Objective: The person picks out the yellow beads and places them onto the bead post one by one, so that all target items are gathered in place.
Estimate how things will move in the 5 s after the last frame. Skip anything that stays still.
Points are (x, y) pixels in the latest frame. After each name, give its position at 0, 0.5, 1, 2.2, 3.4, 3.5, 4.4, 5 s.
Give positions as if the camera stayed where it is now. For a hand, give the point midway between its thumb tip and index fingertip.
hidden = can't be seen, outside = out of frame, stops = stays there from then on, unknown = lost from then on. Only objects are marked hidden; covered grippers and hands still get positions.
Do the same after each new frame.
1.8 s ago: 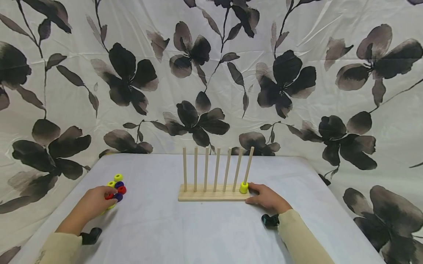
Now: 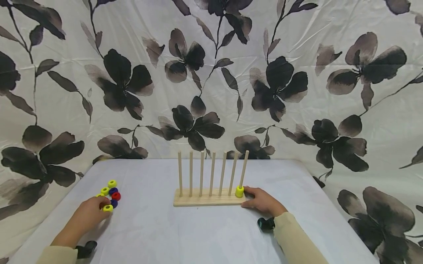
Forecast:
yellow bead: (108, 208) (117, 201) (126, 193) (155, 178) (183, 168) (185, 168) (206, 159) (220, 152)
left hand: (107, 209) (115, 200) (124, 193) (154, 178) (179, 168) (181, 167) (202, 159) (215, 152)

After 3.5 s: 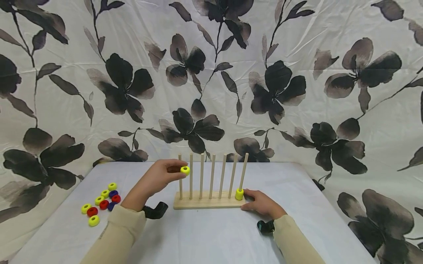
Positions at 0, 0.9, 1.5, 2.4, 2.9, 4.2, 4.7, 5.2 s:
yellow bead: (185, 170) (206, 162) (219, 154) (239, 149) (245, 150) (241, 188) stops
left hand: (181, 170) (202, 162) (215, 154) (233, 149) (239, 148) (240, 152) (232, 151) (222, 152)

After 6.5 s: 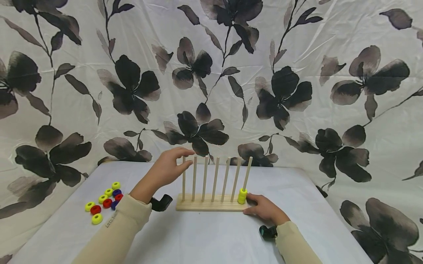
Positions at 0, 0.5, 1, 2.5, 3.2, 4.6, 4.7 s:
left hand: (188, 158) (173, 159) (155, 163) (123, 194) (104, 210) (100, 218) (102, 216)

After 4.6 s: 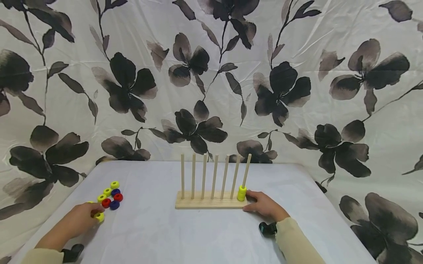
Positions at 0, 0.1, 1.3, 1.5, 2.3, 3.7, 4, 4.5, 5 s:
yellow bead: (99, 217) (101, 216) (123, 196) (128, 194) (144, 182) (171, 160) (182, 157) (197, 156) (211, 156)
left hand: (99, 218) (101, 217) (122, 195) (126, 191) (142, 181) (166, 159) (176, 157) (191, 156) (205, 156)

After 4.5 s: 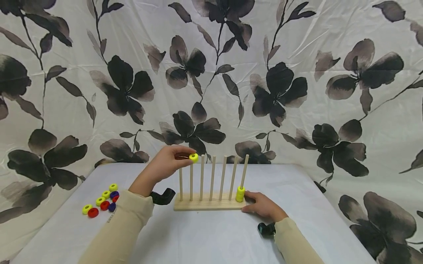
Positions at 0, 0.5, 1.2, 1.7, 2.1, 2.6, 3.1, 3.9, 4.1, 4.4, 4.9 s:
yellow bead: (194, 158) (207, 158) (222, 155) (233, 151) (239, 150) (244, 151) (246, 151) (247, 154) (238, 186) stops
left hand: (189, 158) (203, 157) (217, 153) (228, 151) (234, 150) (239, 151) (242, 151) (243, 154) (242, 154) (239, 152) (227, 146)

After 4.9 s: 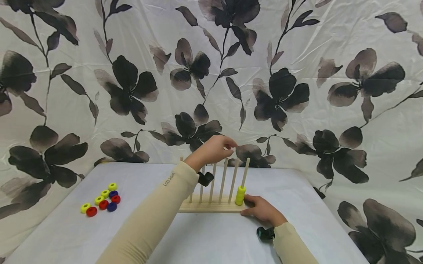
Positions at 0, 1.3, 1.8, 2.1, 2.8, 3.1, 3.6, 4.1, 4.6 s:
left hand: (229, 149) (168, 134) (149, 142) (141, 148) (122, 163) (114, 170) (102, 183) (92, 196) (87, 202)

